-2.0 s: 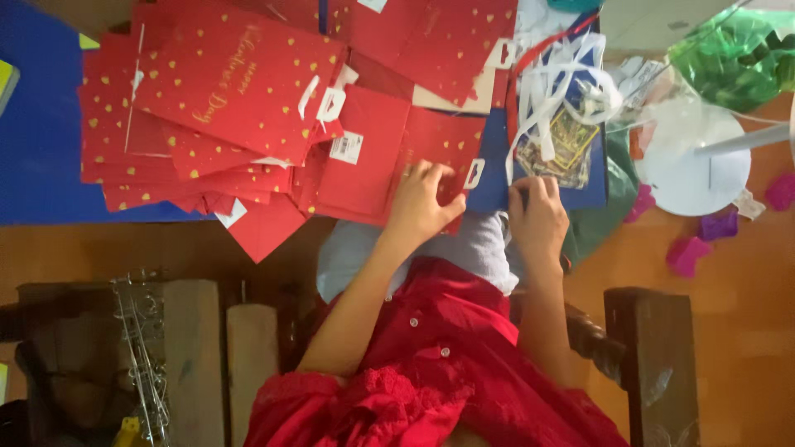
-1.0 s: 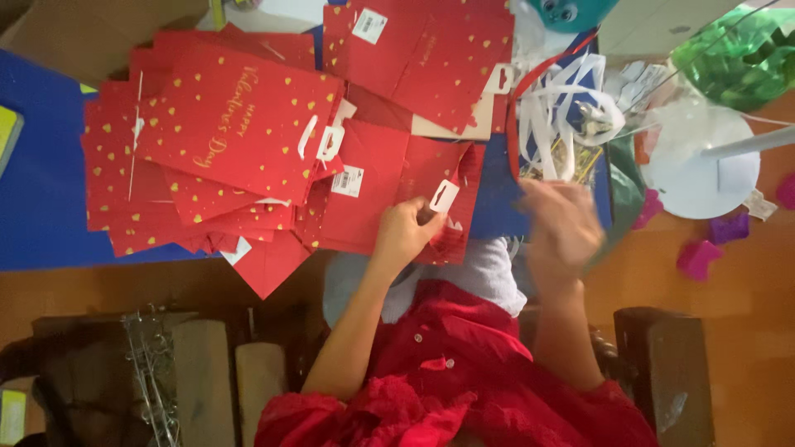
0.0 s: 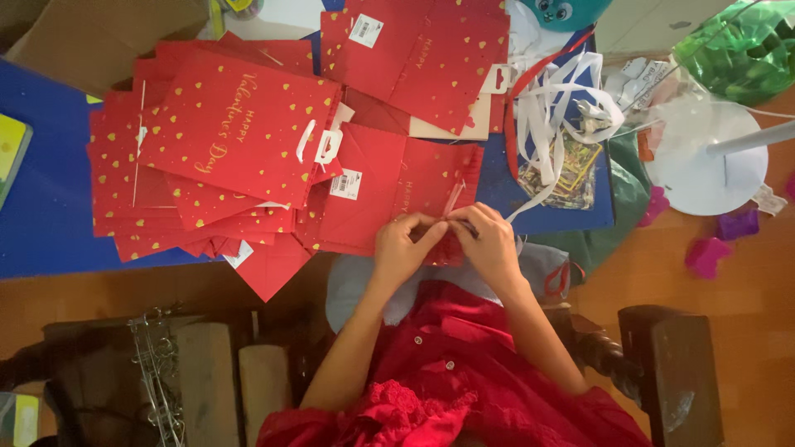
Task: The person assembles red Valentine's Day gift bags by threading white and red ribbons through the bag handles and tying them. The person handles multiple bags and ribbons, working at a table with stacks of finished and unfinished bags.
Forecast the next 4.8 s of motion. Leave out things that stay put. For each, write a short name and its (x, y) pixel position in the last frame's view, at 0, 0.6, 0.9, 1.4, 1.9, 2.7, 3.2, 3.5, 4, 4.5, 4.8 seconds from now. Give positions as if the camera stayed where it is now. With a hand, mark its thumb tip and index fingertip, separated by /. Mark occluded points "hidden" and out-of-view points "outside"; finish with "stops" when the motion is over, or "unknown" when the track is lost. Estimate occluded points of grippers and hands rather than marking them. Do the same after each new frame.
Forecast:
white ribbon: (528, 205) (527, 204) (516, 208) (442, 212) (425, 208) (426, 215) (429, 222) (415, 238) (420, 240) (446, 236) (445, 238)
left hand: (443, 226)/(436, 224) (435, 223)/(436, 218) (414, 201)/(417, 198) (420, 199)/(425, 197) (438, 213)/(441, 210) (428, 218)/(436, 215) (435, 237)/(436, 231) (419, 256)/(414, 251) (403, 255)/(407, 254) (444, 173)/(446, 182) (445, 176)/(445, 185)
right hand: (453, 222)/(452, 215) (450, 223)/(452, 216) (451, 224)/(452, 215) (455, 222)/(456, 215) (459, 225)/(456, 211) (451, 227)/(465, 209) (459, 214)/(464, 196) (461, 212)/(466, 194) (463, 210)/(468, 188) (461, 215)/(474, 170) (461, 219)/(469, 173)

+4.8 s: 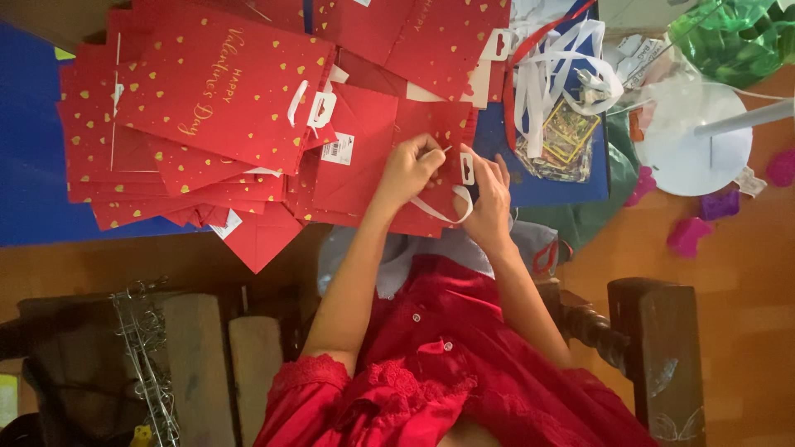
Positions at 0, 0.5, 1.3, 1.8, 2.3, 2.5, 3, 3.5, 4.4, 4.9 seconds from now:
white ribbon: (437, 215) (438, 215) (438, 218) (436, 228) (437, 228) (437, 228) (441, 229) (437, 228) (447, 151) (505, 153)
left hand: (439, 152)/(438, 161) (439, 149)/(440, 159) (441, 144)/(440, 147) (446, 143)/(444, 143) (448, 145)/(446, 144) (452, 142)/(447, 143) (471, 150)/(444, 138) (462, 156)/(447, 141) stops
right hand: (454, 195)/(464, 148) (454, 192)/(459, 150) (456, 188)/(459, 148) (468, 185)/(459, 145) (462, 152)/(461, 133) (462, 151)/(463, 136) (466, 153)/(462, 141) (476, 149)/(468, 137) (466, 151)/(467, 138) (468, 151)/(468, 137)

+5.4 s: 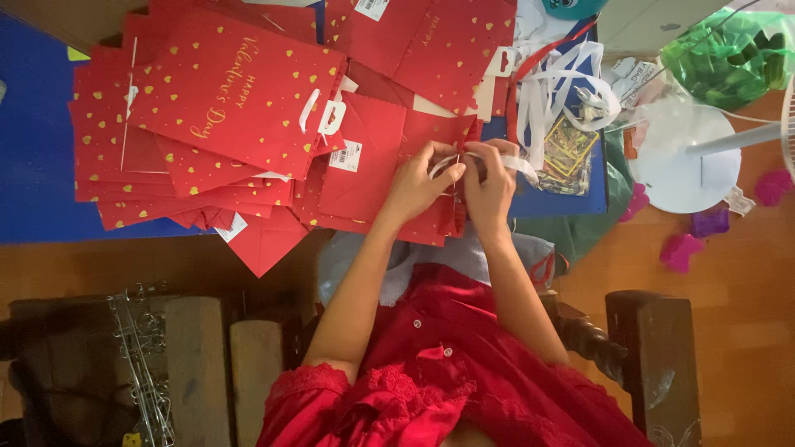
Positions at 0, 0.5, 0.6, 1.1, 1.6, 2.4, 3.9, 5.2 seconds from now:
red Valentine's gift bag: (401, 168) (401, 165) (402, 165) (405, 175) (418, 190) (424, 192) (258, 119) (258, 119)
white ribbon: (512, 163) (497, 152) (496, 154) (480, 170) hidden hidden (331, 113) (331, 113)
red Valentine's gift bag: hidden hidden hidden hidden (334, 182) (334, 182) (334, 182) (395, 174)
red ribbon: (515, 75) (515, 75) (515, 75) (515, 75) (515, 75) (515, 75) (515, 75) (505, 91)
left hand: (460, 167)/(452, 154) (460, 163)/(453, 156) (458, 162)/(452, 159) (442, 163)/(437, 176) (473, 207)/(461, 209) (457, 188)/(449, 199) (415, 207)/(427, 221) (465, 182)/(444, 151)
right hand: (469, 158)/(472, 148) (513, 151)/(510, 150) (514, 153)/(514, 151) (505, 168)/(494, 161) (442, 219)/(442, 205) (496, 194)/(525, 142) (379, 157)/(373, 122) (502, 156)/(502, 149)

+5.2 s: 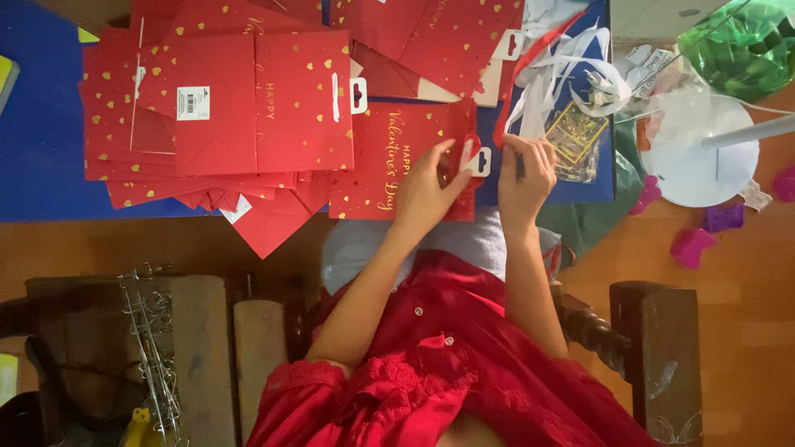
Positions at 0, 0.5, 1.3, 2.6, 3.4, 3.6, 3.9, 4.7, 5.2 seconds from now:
red ribbon: (513, 77) (523, 87) (521, 91) (534, 89) (538, 84) (530, 77) stops
white ribbon: (519, 109) (482, 144) (463, 199) (509, 175) (545, 117) (539, 122) (539, 122) (539, 122) hidden
left hand: (471, 170)/(450, 138) (464, 163)/(483, 167) (454, 162)/(457, 156) (495, 179)/(512, 164) (484, 181)/(462, 140) (484, 124)/(470, 91) (476, 71)/(464, 44) (477, 81)/(474, 81) (478, 80)/(467, 52)
right hand: (508, 144)/(509, 137) (477, 167)/(477, 155) (506, 177)/(505, 164) (534, 164)/(532, 167) (522, 164)/(519, 159) (498, 151)/(499, 147) (484, 156)/(486, 151) (497, 152)/(496, 148) (509, 131)/(504, 132)

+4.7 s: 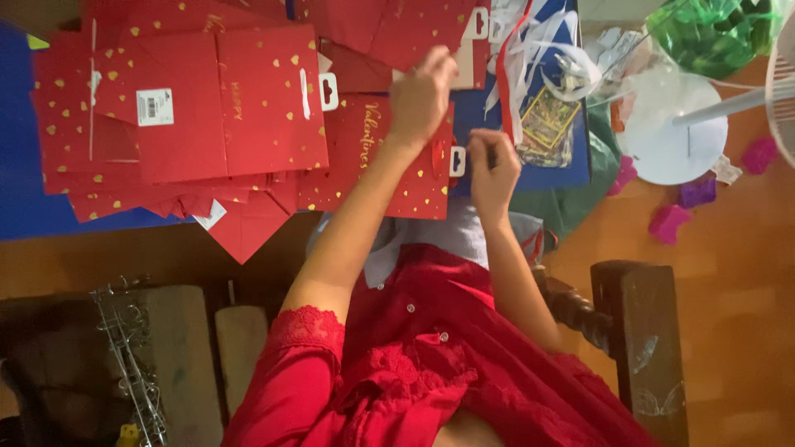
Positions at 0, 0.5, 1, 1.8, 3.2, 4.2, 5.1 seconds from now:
red Valentine's gift bag: (397, 19) (395, 21) (396, 16) (413, 79) (399, 99) (395, 112) (393, 122)
red ribbon: (502, 65) (502, 65) (506, 80) (506, 112) (464, 129) (457, 135) (473, 130)
left hand: (452, 71)/(449, 71) (453, 70)/(441, 41) (453, 62)/(436, 50) (432, 147)/(429, 143) (434, 141)/(431, 137) (429, 164)/(424, 153) outside/(647, 420)
right hand: (475, 141)/(475, 137) (486, 119)/(481, 121) outside (514, 19)/(521, 22) (460, 136)/(457, 125) (468, 143)/(466, 132) (462, 145)/(468, 133)

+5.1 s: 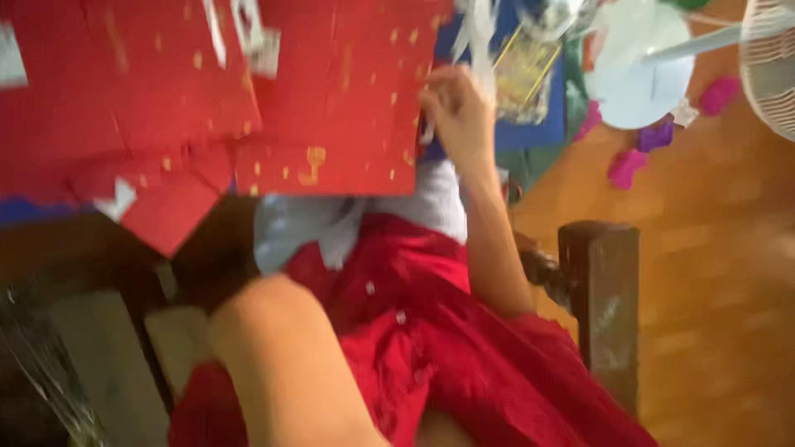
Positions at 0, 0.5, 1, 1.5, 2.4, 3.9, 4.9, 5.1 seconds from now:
red ribbon: (438, 78) (446, 74) (447, 76) (463, 101) (460, 102) (460, 104) (353, 106) (360, 109)
right hand: (426, 95)/(432, 81) (420, 104)/(417, 80) (415, 112)/(411, 99) (412, 111)/(412, 102) (395, 123)/(395, 113) (397, 127)/(400, 118) stops

